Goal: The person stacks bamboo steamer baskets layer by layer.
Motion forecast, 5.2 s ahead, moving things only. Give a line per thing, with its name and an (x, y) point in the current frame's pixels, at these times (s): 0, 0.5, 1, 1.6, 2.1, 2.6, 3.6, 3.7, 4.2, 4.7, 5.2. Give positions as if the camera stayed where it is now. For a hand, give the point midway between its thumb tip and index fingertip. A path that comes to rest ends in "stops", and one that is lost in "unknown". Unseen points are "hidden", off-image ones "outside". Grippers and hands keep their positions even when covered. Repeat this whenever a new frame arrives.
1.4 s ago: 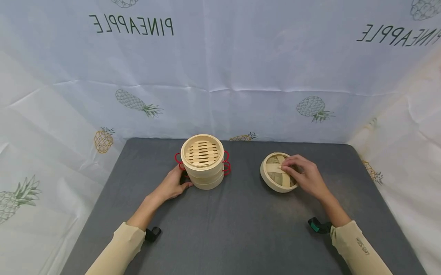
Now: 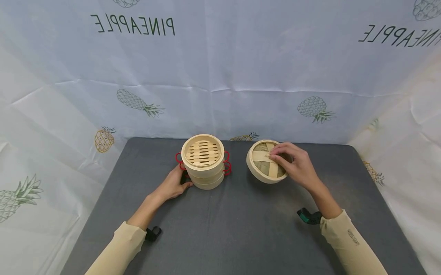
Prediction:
round woven bamboo steamer lid: (267, 160) (259, 155) (253, 151) (246, 148) (240, 145) (231, 143) (214, 143) (213, 144) (204, 145) (202, 147) (201, 148)
right hand: (273, 158) (264, 152) (257, 148) (248, 144) (242, 141) (233, 139) (214, 140) (213, 140) (203, 141) (200, 143) (198, 144)

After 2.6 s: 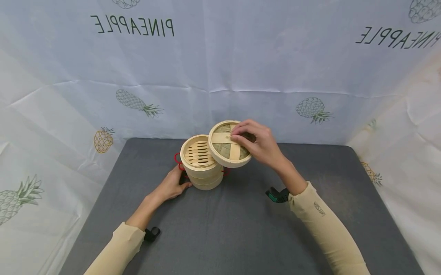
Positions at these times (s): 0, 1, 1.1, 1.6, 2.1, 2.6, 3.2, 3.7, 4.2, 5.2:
round woven bamboo steamer lid: (230, 143) (213, 144) (212, 144) (203, 145) (201, 147) stops
right hand: (232, 139) (213, 140) (211, 140) (202, 141) (199, 143) (197, 145) (197, 145) (198, 145) (199, 145) (206, 142)

